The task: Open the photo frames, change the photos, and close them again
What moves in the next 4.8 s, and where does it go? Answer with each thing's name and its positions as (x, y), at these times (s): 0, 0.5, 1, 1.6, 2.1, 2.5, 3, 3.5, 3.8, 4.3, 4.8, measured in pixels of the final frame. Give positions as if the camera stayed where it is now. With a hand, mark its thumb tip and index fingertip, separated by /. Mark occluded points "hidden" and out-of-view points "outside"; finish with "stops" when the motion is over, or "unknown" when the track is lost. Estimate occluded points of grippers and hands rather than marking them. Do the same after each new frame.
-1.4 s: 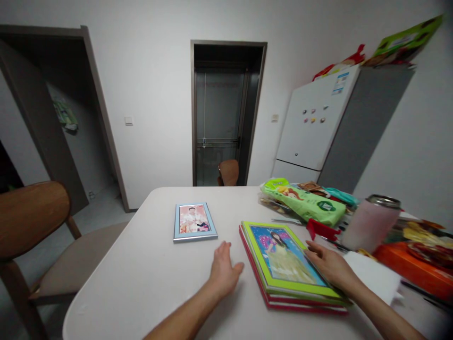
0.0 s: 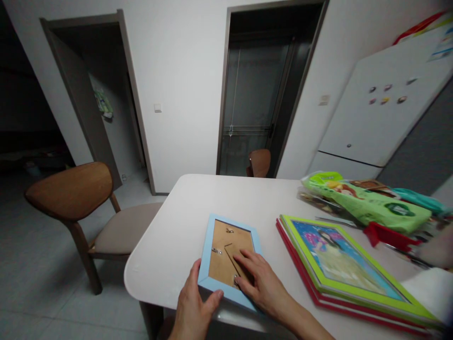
light blue photo frame: (232, 259) (235, 262) (237, 262) (240, 264) (238, 264) (237, 261) (246, 267) (247, 263) (247, 263) (247, 267) (246, 267)
brown backing board with stand: (232, 258) (233, 258) (236, 258) (237, 261) (234, 259) (232, 257) (218, 249) (181, 260) (175, 256) stops
pink portrait photo with cream back: hidden hidden hidden hidden hidden hidden hidden (245, 262) (239, 250) (208, 255) (213, 258)
left hand: (215, 289)/(200, 261) (221, 305)/(217, 273) (228, 310)/(226, 287) (231, 310)/(224, 282) (232, 314)/(227, 289) (232, 311)/(228, 293) (203, 248)/(197, 237) (172, 256)/(169, 241) (272, 287)/(252, 241) (187, 260)/(187, 251) (204, 283)/(206, 262)
right hand: (238, 277)/(234, 256) (244, 288)/(232, 272) (224, 263)/(219, 258) (256, 256)/(248, 256) (230, 237)/(227, 239) (243, 271)/(239, 255) (239, 254)/(234, 241) (267, 255)/(267, 239) (261, 248)/(265, 228) (269, 257)/(269, 244) (243, 255)/(242, 239)

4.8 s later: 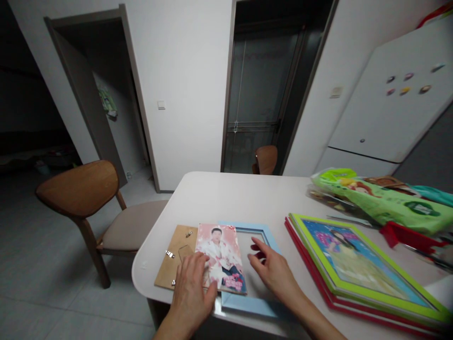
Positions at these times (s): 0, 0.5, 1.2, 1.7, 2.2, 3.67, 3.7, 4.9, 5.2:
brown backing board with stand: (180, 255) (180, 255) (180, 255) (187, 260) (202, 258) (251, 258) (251, 258) (245, 258) (245, 255)
pink portrait photo with cream back: (220, 257) (233, 239) (254, 261) (256, 262) (256, 262) hidden hidden hidden hidden
left hand: (211, 282)/(213, 261) (222, 247)/(222, 230) (243, 295)/(246, 274) (182, 303)/(181, 265) (200, 295)/(198, 260) (257, 315)/(243, 280) (257, 316)/(243, 280) (251, 317)/(242, 287) (251, 316)/(243, 285)
right hand: (251, 255)/(250, 238) (249, 243)/(244, 234) (266, 249)/(260, 239) (215, 273)/(212, 255) (227, 284)/(214, 261) (268, 254)/(261, 253) (268, 254)/(261, 254) (238, 234)/(235, 234) (235, 228)/(236, 231)

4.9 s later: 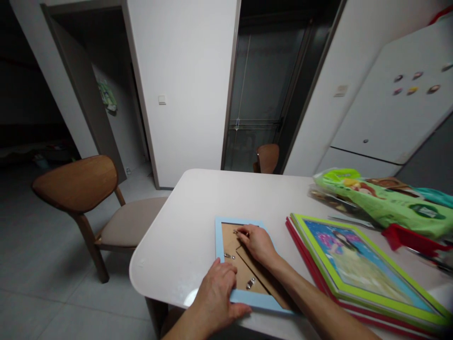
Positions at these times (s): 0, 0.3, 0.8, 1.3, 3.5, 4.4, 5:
green photo frame: (356, 261) (356, 261) (356, 261) (356, 261) (245, 221) (245, 212) (245, 203)
light blue photo frame: (248, 263) (248, 260) (249, 265) (250, 264) (245, 200) (252, 196) (246, 211)
pink portrait photo with cream back: hidden hidden hidden hidden (244, 198) (250, 195) (246, 209)
stack of red photo frames: (345, 305) (345, 305) (345, 305) (345, 305) (245, 227) (249, 226) (249, 226)
right hand: (238, 234)/(234, 233) (235, 227)/(236, 230) (243, 247)/(240, 251) (273, 275)/(259, 261) (268, 198)/(272, 188) (284, 185)/(279, 218) (249, 237)/(243, 229)

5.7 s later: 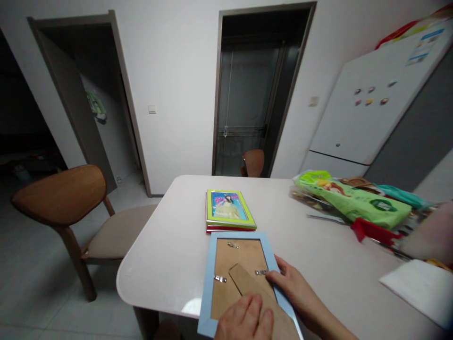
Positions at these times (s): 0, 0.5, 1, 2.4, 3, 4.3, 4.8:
light blue photo frame: (245, 283) (240, 283) (239, 285) (240, 275) (241, 276) (250, 279) (246, 277)
brown backing board with stand: (245, 282) (240, 280) (237, 283) (229, 261) (172, 269) stops
pink portrait photo with cream back: hidden hidden hidden hidden (240, 272) (213, 268) (211, 268)
left hand: (267, 319)/(271, 311) (267, 337)/(271, 311) outside/(219, 282) (215, 269)/(208, 249) (163, 258)/(160, 246) (184, 275)/(183, 251) (218, 309)/(218, 266)
right hand: (267, 272)/(255, 254) (262, 268)/(254, 261) (248, 265)/(242, 254) (241, 276)/(230, 258) (264, 263)/(262, 245) (267, 261)/(268, 250) (225, 260)/(221, 248)

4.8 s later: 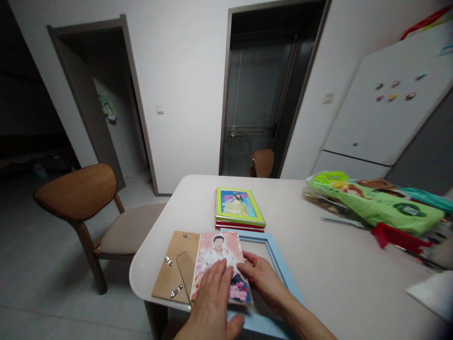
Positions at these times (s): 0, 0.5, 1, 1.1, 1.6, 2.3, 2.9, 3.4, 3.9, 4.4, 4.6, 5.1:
light blue photo frame: (259, 280) (259, 280) (259, 280) (259, 280) (259, 280) (259, 280) (259, 280) (259, 280) (257, 271) (258, 273) (258, 273) (255, 270)
brown backing board with stand: (180, 266) (180, 266) (180, 266) (180, 266) (180, 266) (184, 266) (250, 274) (259, 268) (258, 268) (259, 269) (258, 269) (254, 266)
pink portrait photo with cream back: (221, 267) (254, 265) (262, 273) (263, 273) (260, 271) (260, 277) hidden hidden hidden hidden hidden hidden
left hand: (229, 309)/(229, 266) (233, 273)/(224, 250) (246, 306)/(243, 275) (245, 306)/(244, 275) (252, 315)/(246, 281) (167, 309)/(173, 269) (255, 326)/(244, 277) (257, 317)/(251, 280) (262, 322)/(253, 297) outside/(250, 303) stops
right hand: (236, 260)/(231, 248) (267, 255)/(264, 240) (273, 258)/(268, 242) (276, 258)/(270, 243) (273, 256)/(270, 243) (197, 296)/(196, 269) (286, 307)/(266, 277) (290, 304)/(273, 280) (281, 302)/(268, 280) (279, 264)/(270, 264) (278, 268)/(269, 263) (240, 273)/(235, 278)

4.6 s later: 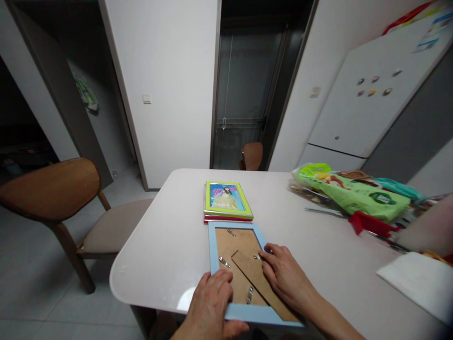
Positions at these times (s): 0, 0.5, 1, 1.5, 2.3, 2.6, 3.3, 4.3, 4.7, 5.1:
green photo frame: (226, 198) (226, 198) (226, 198) (226, 198) (226, 198) (226, 198) (226, 198) (231, 226) (251, 282) (239, 278)
light blue photo frame: (244, 269) (241, 267) (239, 267) (241, 271) (253, 269) (330, 267) (332, 257) (325, 262) stops
brown backing board with stand: (243, 267) (241, 265) (240, 264) (241, 268) (250, 264) (296, 257) hidden hidden hidden hidden
left hand: (249, 337)/(235, 299) (250, 336)/(236, 296) (247, 334)/(235, 301) (247, 337)/(235, 301) (252, 325)/(233, 304) (303, 324)/(277, 293) (312, 299)/(298, 263) (234, 248)/(230, 235) outside/(277, 313) (262, 329)/(265, 306)
right hand: (264, 261)/(255, 256) (227, 269)/(222, 274) (263, 313)/(241, 304) (233, 234)/(229, 235) (288, 244)/(281, 242) (284, 260)/(271, 256) (340, 246)/(333, 239) (238, 255)/(234, 232) (282, 276)/(264, 256) (267, 276)/(261, 252)

